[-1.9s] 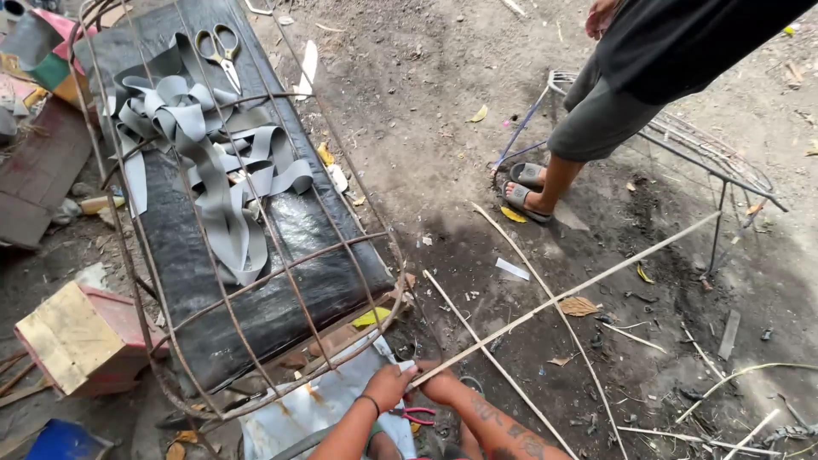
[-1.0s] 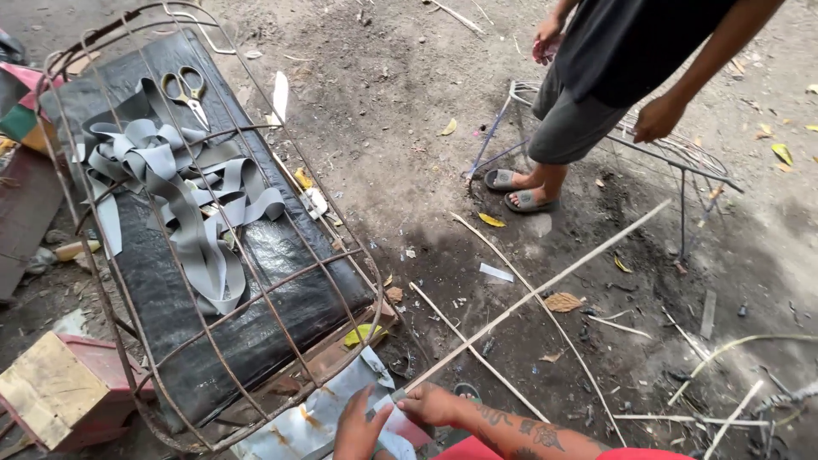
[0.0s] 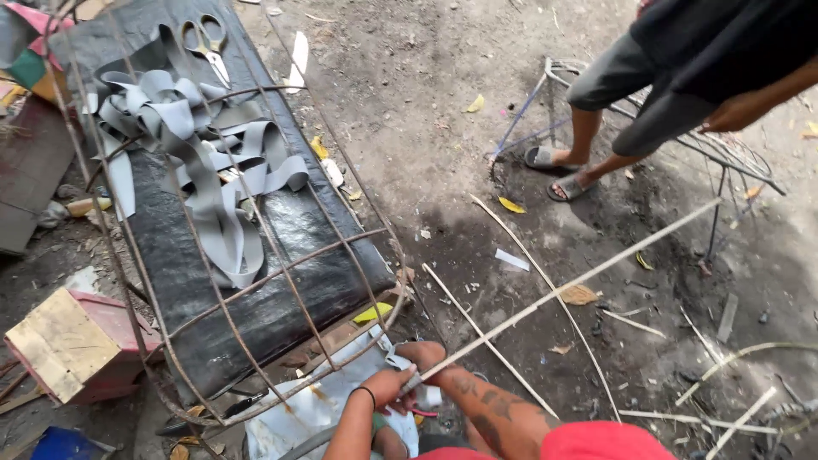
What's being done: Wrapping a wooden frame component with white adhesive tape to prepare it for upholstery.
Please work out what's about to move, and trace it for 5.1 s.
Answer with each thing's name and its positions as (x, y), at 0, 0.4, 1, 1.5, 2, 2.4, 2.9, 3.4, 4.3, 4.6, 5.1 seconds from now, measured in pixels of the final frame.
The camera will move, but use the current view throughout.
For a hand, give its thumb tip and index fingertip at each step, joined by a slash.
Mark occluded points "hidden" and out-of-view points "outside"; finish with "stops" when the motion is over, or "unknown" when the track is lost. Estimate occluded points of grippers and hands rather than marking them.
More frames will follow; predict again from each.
long thin wooden stick: (406, 387) (419, 374) (410, 378) (409, 390) (413, 390) (407, 379) (406, 376) (398, 373) (394, 387) (385, 394) (398, 384)
grey-white tape strip: (406, 377) (407, 342) (432, 406) (400, 392) (415, 379) (411, 357) (423, 345) (434, 415) (417, 364) (420, 357) (401, 348)
left hand: (416, 363)/(414, 401) (422, 370)/(425, 373) (408, 364)/(402, 357) (459, 436)/(453, 427) (436, 357)/(420, 378) (426, 361)/(424, 371) (423, 367)/(424, 364) outside (429, 353)/(425, 389) (426, 355)/(417, 382) (420, 351)/(415, 378)
right hand: (400, 370)/(394, 356) (426, 364)/(408, 393) (420, 380)/(430, 398) (431, 369)/(416, 361) (422, 364)/(424, 366) (421, 398)/(416, 397) (540, 389)/(539, 397) (413, 372)/(414, 380) (423, 357)/(422, 358) (436, 382)/(439, 384) (459, 358)/(469, 351)

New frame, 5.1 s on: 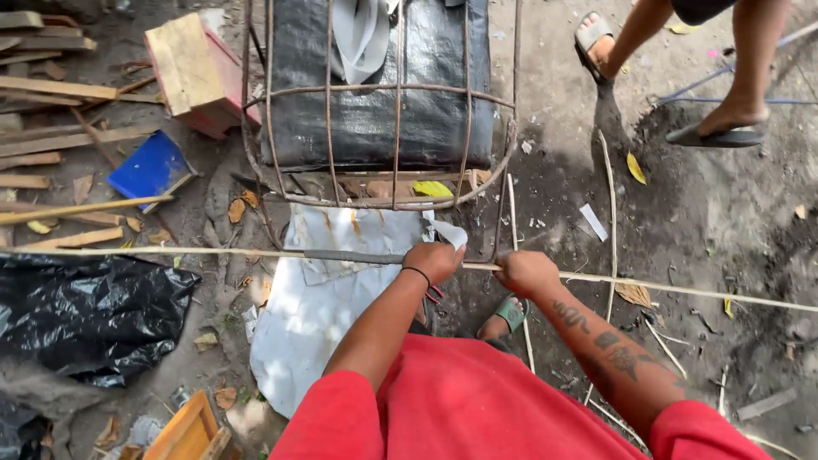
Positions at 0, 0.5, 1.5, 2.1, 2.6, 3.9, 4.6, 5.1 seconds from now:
grey-white tape strip: (449, 235) (454, 244) (463, 254) (485, 300) (461, 280) (455, 290) (461, 295) (463, 283)
left hand: (465, 247)/(445, 266) (464, 252)/(441, 263) (456, 269)/(447, 266) (453, 269)/(461, 255) (455, 268)/(462, 255) (462, 337)/(450, 328) (429, 267)/(440, 263) (469, 233)/(463, 251)
right hand: (495, 274)/(506, 274) (493, 264)/(502, 259) (461, 269)/(470, 253) (515, 320)/(529, 299) (464, 284)/(463, 298) (459, 266)/(451, 281) (464, 276)/(461, 295) (463, 277)/(466, 296)

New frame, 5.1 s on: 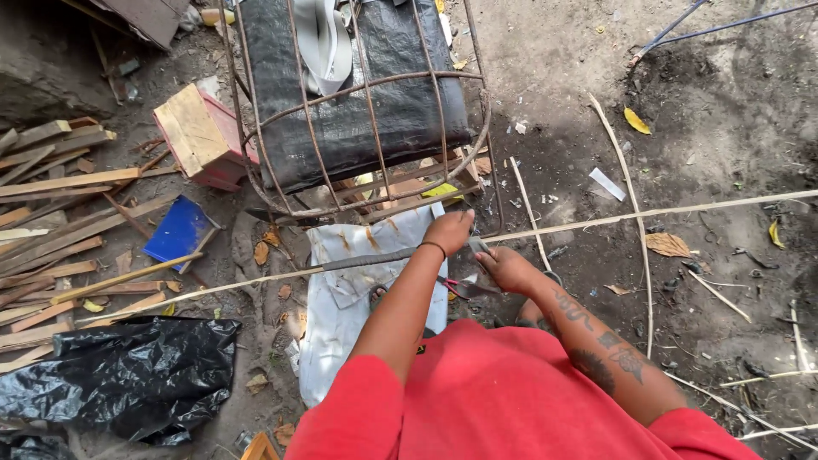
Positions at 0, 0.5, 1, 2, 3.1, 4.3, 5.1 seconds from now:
grey-white tape strip: (479, 259) (485, 267) (475, 216) (481, 231) (524, 285) (471, 219) (492, 268)
left hand: (473, 208)/(472, 228) (484, 222)/(467, 240) (490, 222)/(472, 243) (487, 243)/(473, 247) (477, 252)/(481, 236) (485, 227)/(481, 254) (490, 316)/(471, 324)
right hand: (479, 254)/(486, 272) (487, 273)/(493, 290) (500, 246)/(499, 244) (497, 230)/(510, 222) (570, 295)/(568, 329) (472, 233)/(482, 233) (476, 252)/(479, 255)

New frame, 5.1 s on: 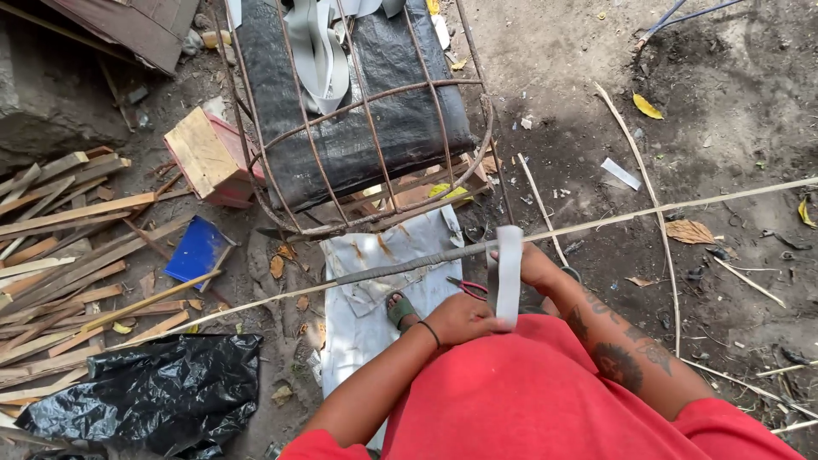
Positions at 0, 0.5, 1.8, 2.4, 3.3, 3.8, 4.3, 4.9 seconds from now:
long thin wooden stick: (441, 257) (447, 258) (452, 255) (454, 257) (452, 260) (455, 257) (451, 257) (459, 257)
grey-white tape strip: (509, 272) (513, 272) (503, 262) (505, 243) (505, 235) (502, 230) (504, 234) (509, 238)
left hand: (510, 323)/(491, 330) (498, 228)/(489, 261) (495, 219)/(492, 241) (516, 232)/(498, 263) (512, 248)/(504, 262) (511, 241)/(494, 252) stops
right hand: (492, 256)/(495, 258) (510, 269)/(520, 283) (499, 249)/(500, 261) (501, 241)/(494, 245) (525, 250)/(525, 244) (531, 234)/(528, 232) (526, 233)/(525, 215) (512, 231)/(511, 248)

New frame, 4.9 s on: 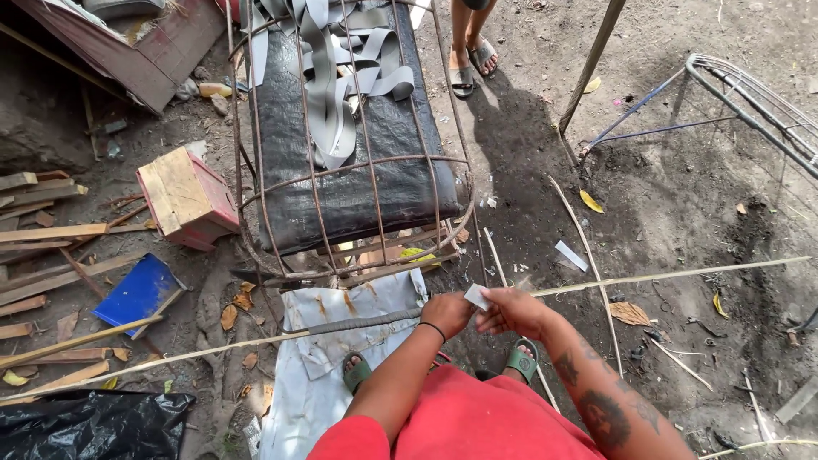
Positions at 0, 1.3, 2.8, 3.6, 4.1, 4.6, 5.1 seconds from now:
grey-white tape strip: (477, 296) (479, 312) (498, 333) (478, 291) (479, 299) (487, 303) (480, 298)
left hand: (474, 305)/(462, 309) (472, 312)/(471, 296) (477, 282)/(466, 301) (491, 288)/(480, 308) (522, 314)/(507, 315) (481, 308)/(473, 307) (484, 285)/(482, 318)
right hand: (481, 288)/(479, 304) (483, 314)/(495, 337) (479, 306)/(492, 326) (482, 287)/(479, 296) (480, 288)/(469, 302) (494, 309)/(499, 332) (486, 296)/(489, 299)

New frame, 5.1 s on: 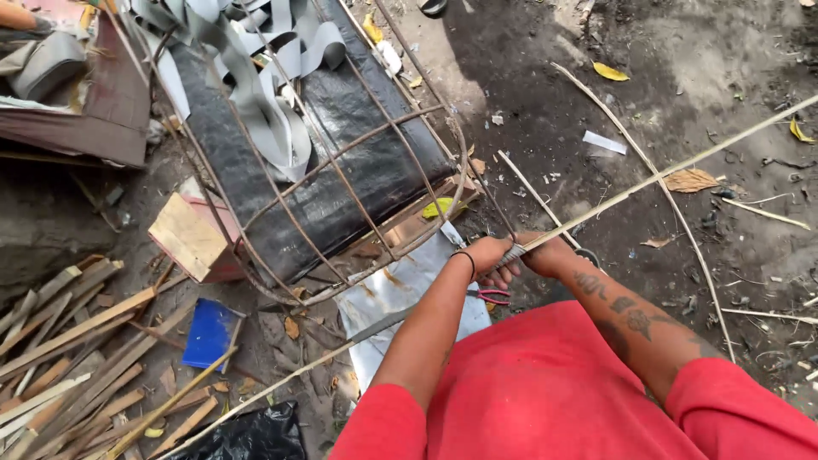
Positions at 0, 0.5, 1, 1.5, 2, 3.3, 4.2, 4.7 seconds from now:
long thin wooden stick: (460, 284) (470, 285) (484, 277) (482, 278) (475, 278) (479, 268) stops
grey-white tape strip: (511, 253) (499, 259) (502, 246) (492, 244) (471, 248) (488, 244) (494, 236) (483, 246)
left hand: (510, 238)/(520, 274) (495, 266)/(505, 251) (507, 239)/(510, 268) (510, 240)/(513, 266) (509, 241)/(516, 264) (523, 241)/(512, 243) (529, 228)/(514, 239) (520, 239)/(514, 246)
right hand: (517, 248)/(521, 249) (536, 301)/(524, 296) (578, 287)/(573, 283) (553, 269)/(533, 259) (549, 254)/(505, 241) (540, 242)/(534, 227) (539, 238)/(532, 222) (534, 236)/(529, 219)

